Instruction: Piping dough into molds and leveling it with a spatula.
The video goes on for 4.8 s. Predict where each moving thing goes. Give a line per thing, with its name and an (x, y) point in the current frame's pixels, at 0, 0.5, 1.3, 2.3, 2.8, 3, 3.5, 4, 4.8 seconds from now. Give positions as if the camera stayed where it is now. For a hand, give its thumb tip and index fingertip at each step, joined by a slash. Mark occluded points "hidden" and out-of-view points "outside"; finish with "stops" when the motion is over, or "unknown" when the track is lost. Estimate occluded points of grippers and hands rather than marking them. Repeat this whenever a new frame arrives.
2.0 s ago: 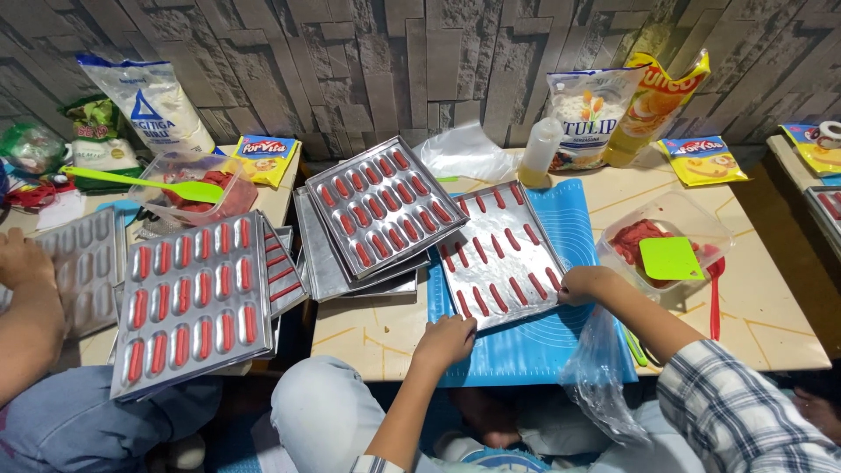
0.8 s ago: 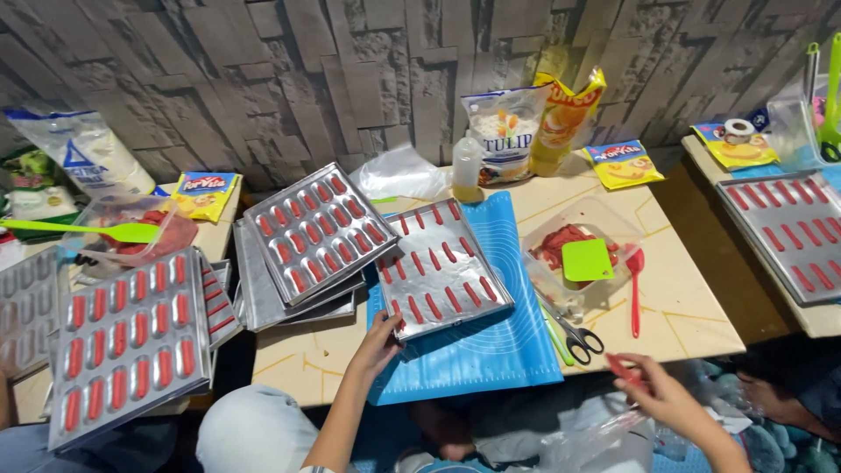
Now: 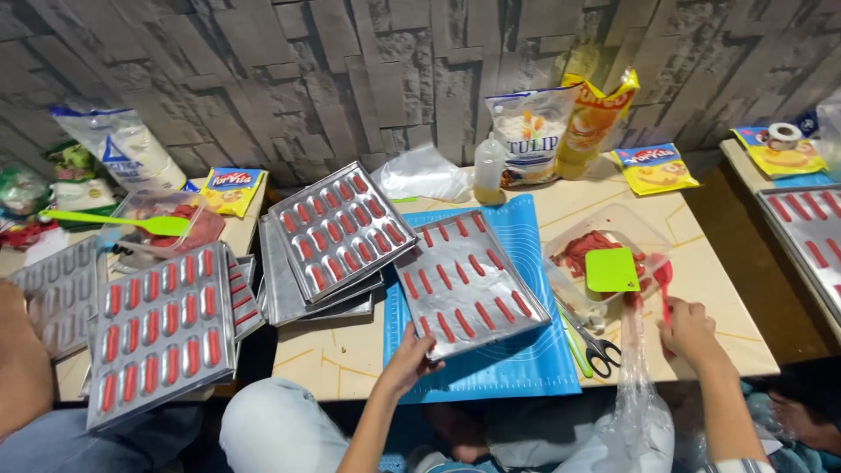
foil-lined baking tray with red dough strips: (467, 281) (467, 318) (467, 331) stops
red silicone spatula: (665, 289) (696, 335) (554, 359) (462, 281) (454, 260) (473, 280) (478, 269) (475, 276) (475, 289)
left hand: (432, 336)/(429, 321) (429, 386)/(421, 364) (388, 342)/(388, 315) (391, 334)/(397, 310) (392, 336)/(398, 311) (393, 338)/(398, 311) (393, 337)/(398, 310) (393, 342)/(398, 310) (394, 345)/(397, 311)
right hand: (661, 323)/(669, 298) (692, 354)/(673, 343) (603, 386)/(545, 371) (454, 281)/(457, 281) (438, 246)/(450, 258) (465, 273)/(471, 281) (473, 270)/(473, 270) (468, 280)/(469, 279) (471, 299)/(471, 294)

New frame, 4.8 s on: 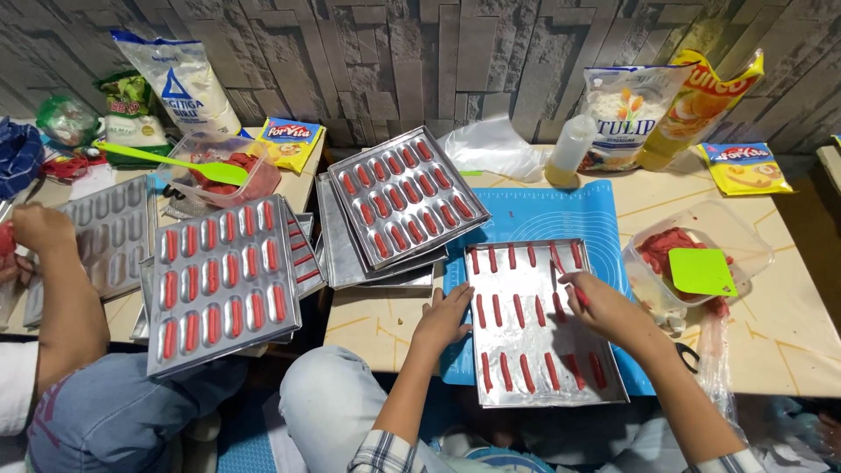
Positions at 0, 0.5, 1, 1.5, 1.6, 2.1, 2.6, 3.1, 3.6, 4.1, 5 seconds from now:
red silicone spatula: (570, 280) (558, 300) (556, 296) (583, 292) (579, 291) (602, 289) (598, 318) (568, 309) (584, 336) (583, 353) (572, 299)
left hand: (467, 327)/(471, 292) (467, 326)/(471, 291) (469, 327)/(472, 291) (468, 328)/(471, 292) (468, 328)/(471, 292) (468, 328)/(472, 291) (468, 357)/(470, 293) (472, 357)/(471, 295) (468, 359)/(476, 299) (475, 352)/(475, 298) (477, 351)/(475, 303)
right hand: (572, 291)/(567, 285) (559, 321)/(560, 312) (558, 317)/(556, 307) (584, 306)/(577, 295) (581, 307)/(573, 297) (602, 304)/(599, 293) (613, 330)/(595, 322) (575, 314)/(569, 310) (592, 351)/(586, 344) (585, 360)/(581, 355) (572, 296)/(571, 304)

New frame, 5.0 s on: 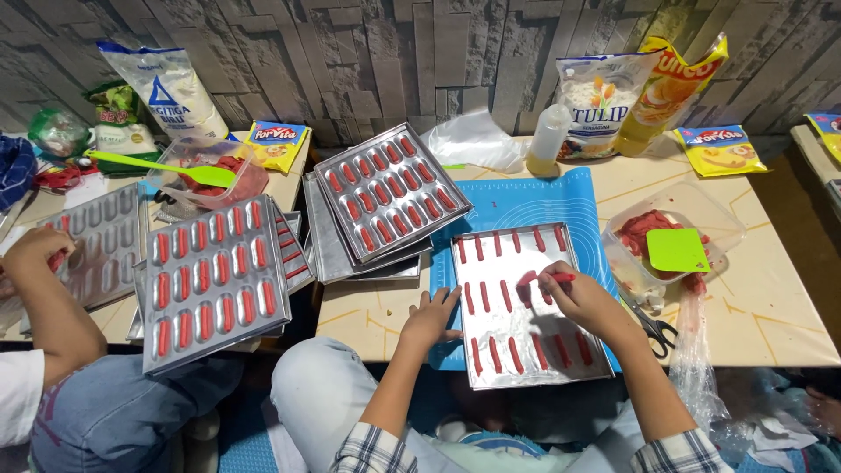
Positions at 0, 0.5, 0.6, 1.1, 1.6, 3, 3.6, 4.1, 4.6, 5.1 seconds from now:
red silicone spatula: (544, 277) (546, 279) (543, 282) (561, 279) (592, 301) (575, 327) (565, 290) (597, 313) (573, 314) (531, 321)
left hand: (461, 334)/(458, 289) (461, 335)/(458, 289) (461, 334)/(458, 289) (462, 333)/(458, 288) (460, 347)/(455, 287) (461, 343)/(456, 287) (461, 342)/(456, 291) (461, 339)/(456, 289) (456, 355)/(454, 299) (458, 352)/(454, 302)
right hand: (544, 273)/(544, 282) (550, 277)/(543, 281) (545, 283)/(541, 285) (566, 279)/(558, 281) (598, 302)/(587, 305) (572, 340)/(573, 334) (563, 287)/(569, 298) (597, 316)/(591, 317) (571, 320)/(570, 321) (527, 323)/(528, 326)

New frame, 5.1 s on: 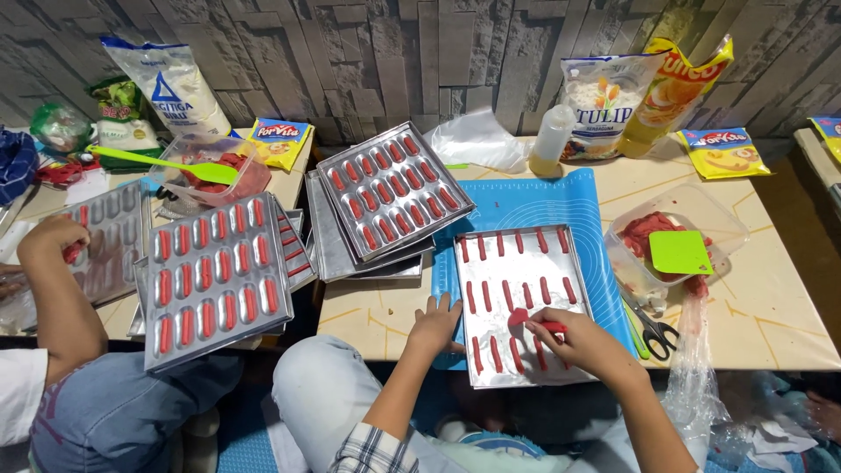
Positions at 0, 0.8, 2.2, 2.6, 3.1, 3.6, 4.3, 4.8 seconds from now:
red silicone spatula: (537, 323) (538, 271) (497, 283) (499, 254) (486, 307) (481, 319) (490, 266) (618, 316)
left hand: (463, 352)/(459, 303) (456, 324)/(449, 316) (458, 319)/(456, 299) (459, 333)/(456, 299) (459, 332)/(454, 300) (458, 331)/(453, 299) (460, 341)/(454, 300) (478, 371)/(473, 289)
right hand: (534, 325)/(534, 328) (541, 268)/(537, 279) (494, 275)/(500, 288) (492, 244)/(501, 261) (490, 315)/(487, 306) (483, 325)/(479, 319) (491, 248)/(491, 274) (617, 335)/(609, 320)

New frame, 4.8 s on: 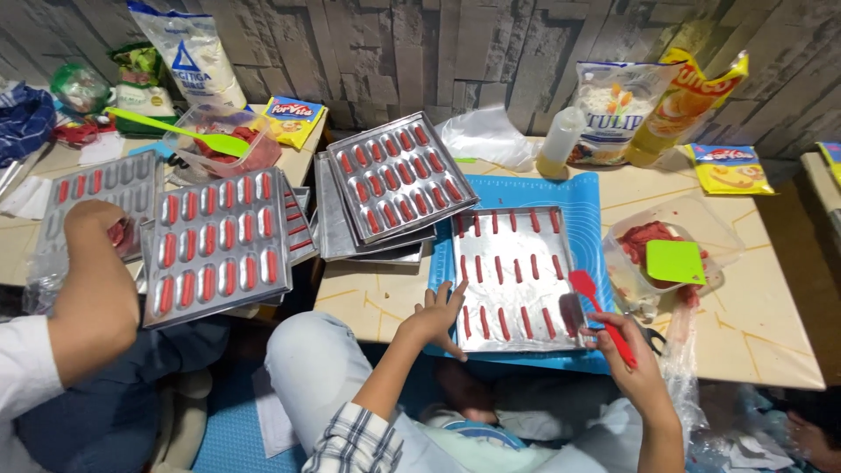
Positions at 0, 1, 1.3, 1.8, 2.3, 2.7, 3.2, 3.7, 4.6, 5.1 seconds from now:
foil-lined baking tray with red dough strips: (516, 277) (513, 265) (508, 262) (505, 260) (501, 254) (502, 253) (498, 258) (500, 257) (505, 261) (506, 263)
red silicone spatula: (602, 315) (541, 315) (501, 289) (495, 279) (489, 308) (468, 328) (477, 301) (474, 304) (492, 311) (502, 313)
left hand: (462, 362)/(464, 282) (441, 311)/(438, 302) (443, 307)/(436, 305) (442, 306)/(437, 299) (440, 307)/(436, 299) (437, 318)/(435, 303) stops
right hand: (599, 334)/(593, 319) (551, 333)/(544, 321) (507, 290)/(501, 287) (502, 285)/(497, 279) (497, 316)/(490, 315) (485, 347)/(470, 325) (485, 307)/(478, 298) (483, 313)/(477, 301) (506, 321)/(496, 317) (515, 322)/(502, 314)

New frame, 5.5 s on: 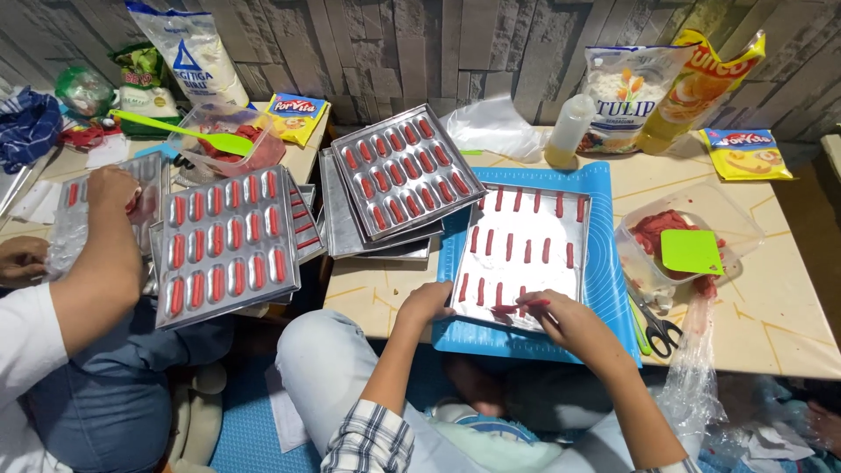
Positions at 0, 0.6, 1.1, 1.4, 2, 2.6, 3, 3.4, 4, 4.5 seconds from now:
red silicone spatula: (520, 306) (533, 309) (557, 335) (549, 327) (580, 307) (587, 303) (608, 297) (605, 340) (601, 335) (608, 336)
left hand: (451, 312)/(448, 298) (452, 313)/(449, 296) (449, 314)/(447, 295) (449, 314)/(447, 295) (450, 311)/(448, 294) (451, 311)/(450, 295) (452, 312)/(449, 296) (452, 312)/(449, 295) (454, 314)/(451, 293) (464, 287)/(459, 277)
right hand: (536, 312)/(525, 307) (544, 316)/(532, 308) (570, 354)/(554, 340) (556, 341)/(551, 330) (593, 307)/(583, 308) (592, 306)/(591, 307) (614, 284)/(604, 305) (602, 348)/(601, 347) (599, 346)/(598, 341) (611, 345)/(602, 341)

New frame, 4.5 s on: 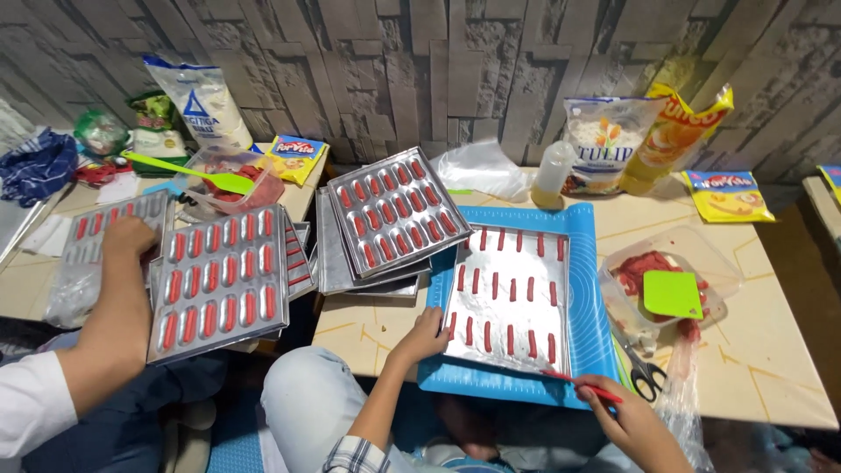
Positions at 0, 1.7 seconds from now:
foil-lined baking tray with red dough strips: (507, 296) (395, 199)
red silicone spatula: (582, 385) (655, 339)
left hand: (447, 330)/(443, 320) (368, 262)/(359, 241)
right hand: (587, 394)/(579, 389) (733, 320)/(710, 310)

